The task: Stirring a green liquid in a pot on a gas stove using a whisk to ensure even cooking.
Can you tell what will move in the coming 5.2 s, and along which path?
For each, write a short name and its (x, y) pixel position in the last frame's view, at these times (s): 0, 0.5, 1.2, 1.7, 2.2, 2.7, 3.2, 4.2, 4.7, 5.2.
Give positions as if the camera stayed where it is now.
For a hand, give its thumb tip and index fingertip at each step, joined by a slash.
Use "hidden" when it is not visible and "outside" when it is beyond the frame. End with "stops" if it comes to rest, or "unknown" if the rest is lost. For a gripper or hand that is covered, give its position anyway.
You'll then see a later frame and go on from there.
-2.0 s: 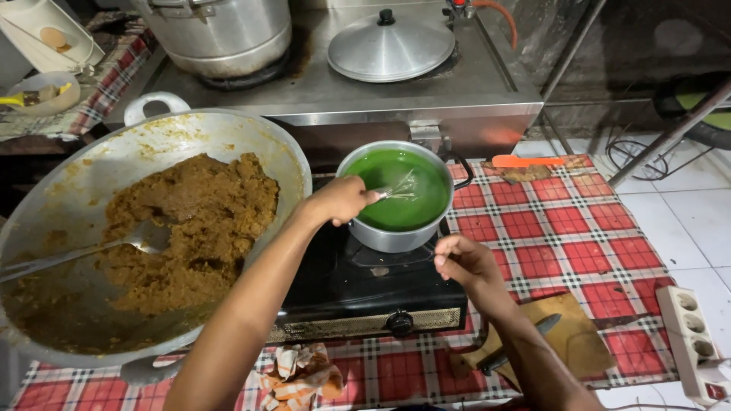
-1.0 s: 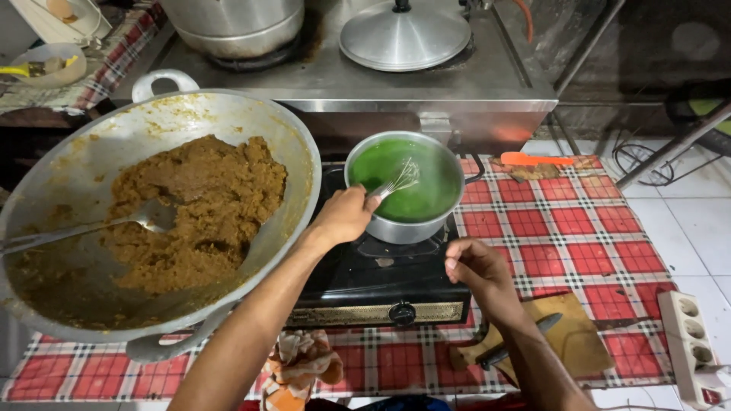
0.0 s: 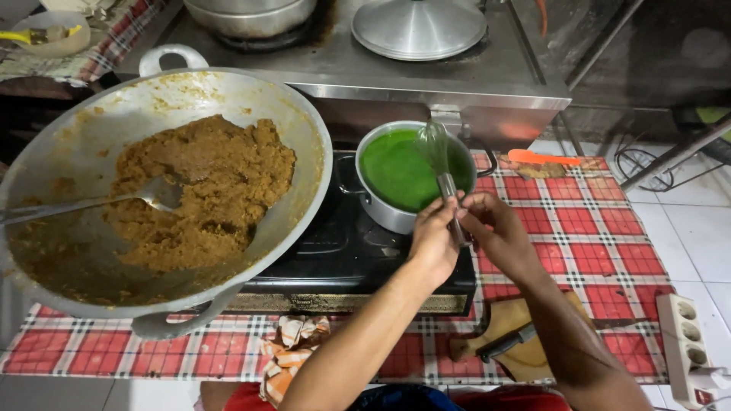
metal wire whisk: (445, 179) (456, 179) (471, 176) (460, 170) (464, 157) (460, 153) (451, 150) (465, 146) stops
left hand: (455, 197)/(463, 193) (469, 193)/(470, 194) (499, 187)/(501, 189) (482, 203)/(462, 192) (457, 261)/(467, 252) (451, 267)/(463, 264) (447, 264)/(456, 262) (307, 218)/(311, 215) (315, 237)/(320, 235) (320, 243)/(327, 241)
right hand: (460, 212)/(461, 208) (472, 206)/(465, 188) (485, 210)/(479, 187) (482, 191)/(470, 172) (475, 172)/(472, 160) (467, 165)/(468, 160) (463, 161)/(463, 153) (478, 155)/(477, 146) stops

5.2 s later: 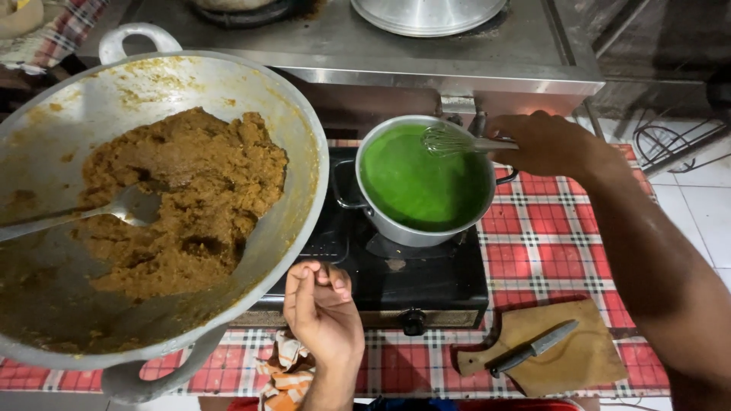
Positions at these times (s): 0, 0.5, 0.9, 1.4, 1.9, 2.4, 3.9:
metal wire whisk: (479, 144) (435, 187) (469, 165) (457, 191) (420, 186) (439, 164) (483, 154)
left hand: (310, 273)/(317, 271) (327, 274)/(331, 272) (331, 278)/(336, 278) (339, 280)/(345, 277) (347, 281)/(353, 279) (346, 285)/(354, 285) (316, 283)/(324, 280)
right hand: (494, 154)/(492, 147) (455, 197)/(441, 186) (471, 165)/(476, 162) (472, 195)/(459, 186) (435, 196)/(424, 183) (451, 166)/(437, 163) (511, 172)/(495, 155)

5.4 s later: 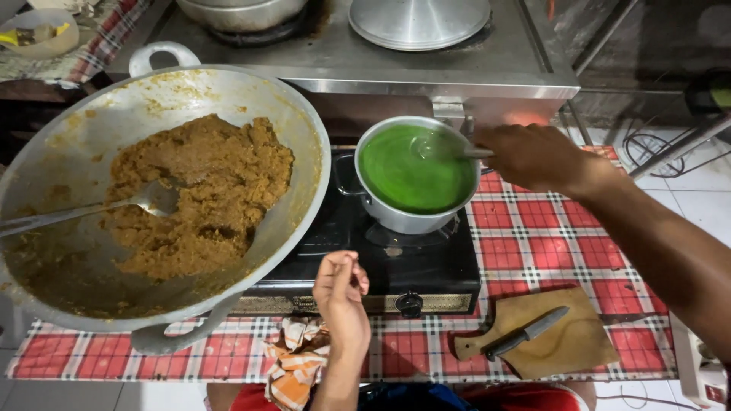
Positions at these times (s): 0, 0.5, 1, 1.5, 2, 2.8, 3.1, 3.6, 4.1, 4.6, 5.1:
metal wire whisk: (466, 152) (423, 181) (442, 156) (461, 179) (409, 173) (413, 181) (456, 157) (431, 183) (410, 158) (452, 150) (414, 193)
left hand: (351, 263)/(353, 262) (414, 278)/(414, 269) (407, 277)/(409, 270) (408, 275)/(411, 271) (404, 279)/(409, 276) (412, 285)/(415, 282) (415, 284)/(418, 281) (410, 281)/(415, 280) (409, 291)/(413, 290) (412, 298)/(417, 299) (416, 302)/(419, 302)
right hand: (484, 148)/(479, 157) (442, 190)/(428, 181) (454, 160)/(440, 155) (472, 185)/(460, 175) (423, 181)/(412, 178) (425, 187)/(418, 180) (464, 154)/(475, 160) (442, 191)/(430, 176) (419, 152)/(411, 159) (463, 152)/(474, 158) (431, 198)/(417, 199)

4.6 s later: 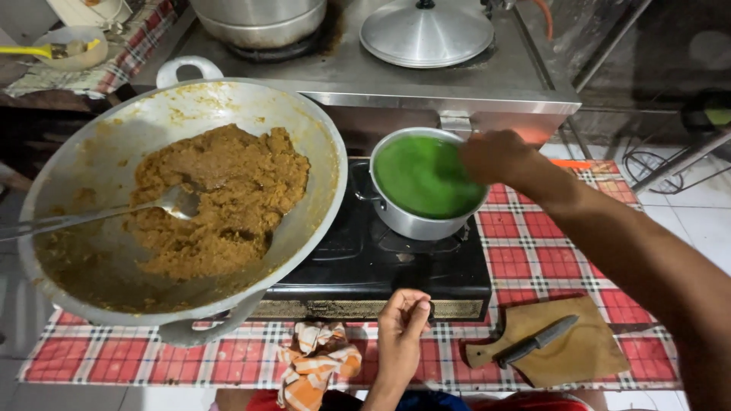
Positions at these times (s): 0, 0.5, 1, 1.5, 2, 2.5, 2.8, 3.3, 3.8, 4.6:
metal wire whisk: (463, 161) (428, 200) (424, 175) (457, 188) (428, 173) (470, 173) (432, 176) (472, 160) (455, 185) (459, 186)
left hand: (427, 302)/(431, 303) (431, 306)/(433, 306) (435, 310)/(435, 309) (441, 303)/(443, 304) (430, 298)/(433, 301) (433, 301)/(438, 302) (434, 306)/(440, 302) (428, 304)/(434, 306) (431, 321)/(434, 320) (440, 343)/(441, 344)
right hand: (473, 163)/(483, 168) (444, 205)/(430, 206) (434, 182)/(426, 174) (470, 193)/(454, 183) (442, 178)/(434, 173) (466, 174)/(485, 179) (443, 177)/(438, 180) (471, 159)/(481, 160) (458, 184)/(478, 185) (463, 182)/(465, 181)

